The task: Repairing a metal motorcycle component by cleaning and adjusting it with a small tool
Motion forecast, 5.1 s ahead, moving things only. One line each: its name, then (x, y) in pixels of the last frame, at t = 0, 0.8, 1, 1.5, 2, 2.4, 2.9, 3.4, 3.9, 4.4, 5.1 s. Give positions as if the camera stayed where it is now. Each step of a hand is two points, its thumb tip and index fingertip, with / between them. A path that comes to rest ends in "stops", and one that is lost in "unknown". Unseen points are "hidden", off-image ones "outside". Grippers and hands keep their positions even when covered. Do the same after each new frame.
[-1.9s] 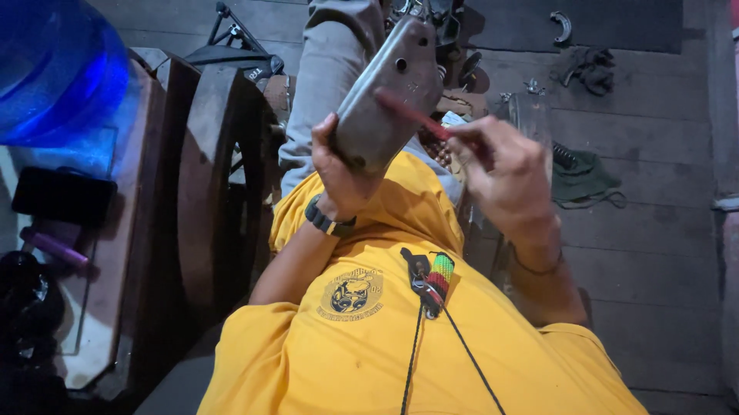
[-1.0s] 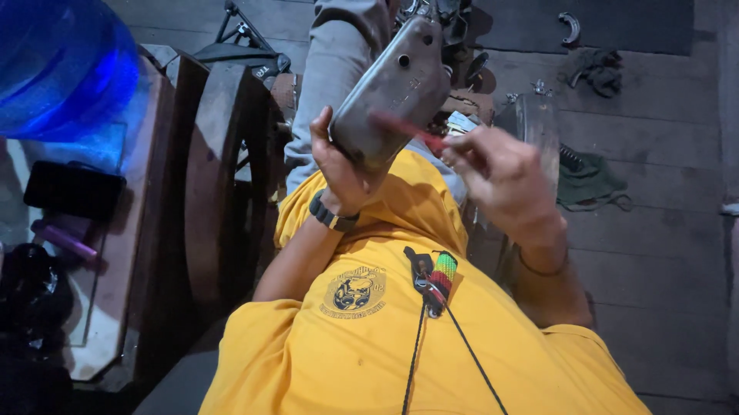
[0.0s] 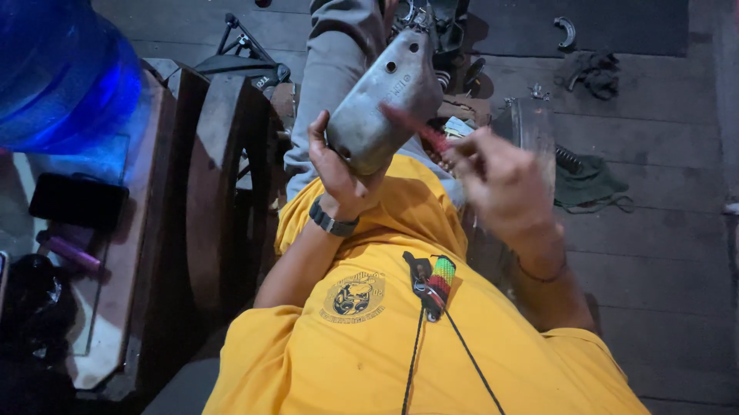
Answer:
red toothbrush: (433, 136) (426, 137) (433, 131) (422, 142) (427, 137) (445, 118) (410, 151) (440, 121) (410, 150) (442, 119) (439, 127)
right hand: (452, 156)/(456, 155) (445, 156)/(446, 151) (450, 150)/(453, 146) (439, 158)/(440, 154) (447, 155)/(448, 151) (461, 137)/(465, 133) (420, 169)/(426, 163) (456, 139)/(462, 136) (420, 166)/(425, 160) (459, 138)/(466, 136) (453, 144)/(458, 140)

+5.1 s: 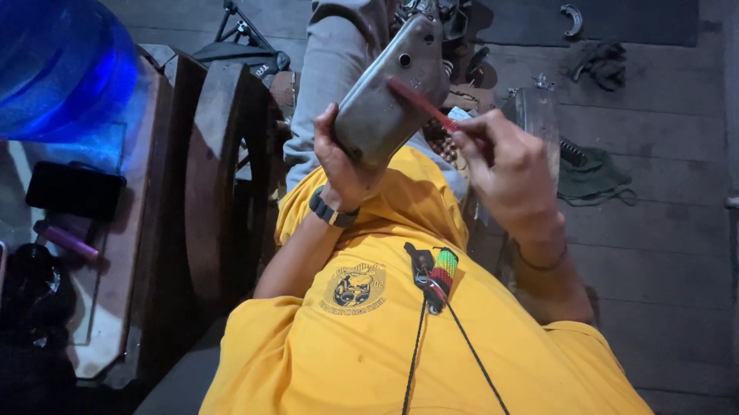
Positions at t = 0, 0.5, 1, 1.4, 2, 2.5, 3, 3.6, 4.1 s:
red toothbrush: (442, 119) (414, 141) (447, 110) (448, 111) (439, 120) (430, 125) (418, 138) (417, 139) (448, 113)
right hand: (457, 137)/(462, 132) (426, 158)/(429, 153) (464, 130)/(470, 125) (462, 133)/(470, 130) (456, 142)/(462, 137) (445, 143)/(450, 141) (430, 155)/(435, 150) (424, 154)/(431, 148) (462, 134)/(468, 130)

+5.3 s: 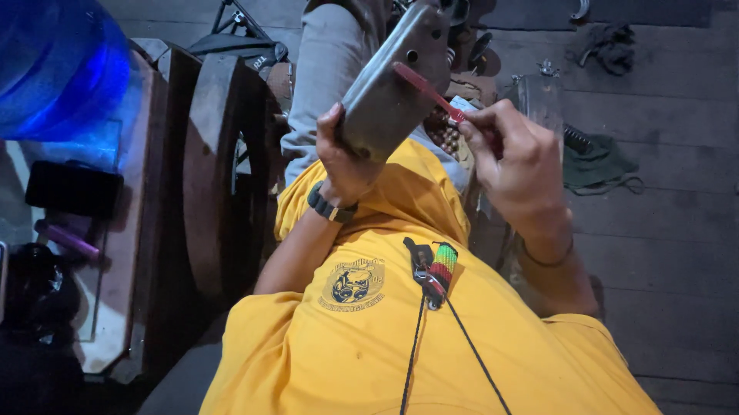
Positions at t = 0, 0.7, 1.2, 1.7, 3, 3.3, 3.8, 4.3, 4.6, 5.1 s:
red toothbrush: (446, 106) (431, 123) (447, 110) (429, 123) (455, 105) (452, 104) (424, 128) (444, 109) (444, 109) (427, 126)
left hand: (338, 107)/(361, 99) (337, 112)/(357, 106) (328, 119)/(345, 113) (338, 108)/(360, 101) (340, 110)/(361, 101) (331, 110)/(352, 102) (330, 105)/(355, 96) (340, 107)/(362, 98) (344, 106)/(366, 103) (342, 105)/(363, 105)
right hand: (461, 126)/(471, 125) (445, 141)/(454, 138) (459, 128)/(468, 128) (443, 141)/(452, 139) (468, 124)/(473, 123) (468, 125)/(476, 123) (440, 149)/(446, 145) (455, 130)/(464, 126) (455, 126)/(465, 124) (441, 145)/(450, 141)

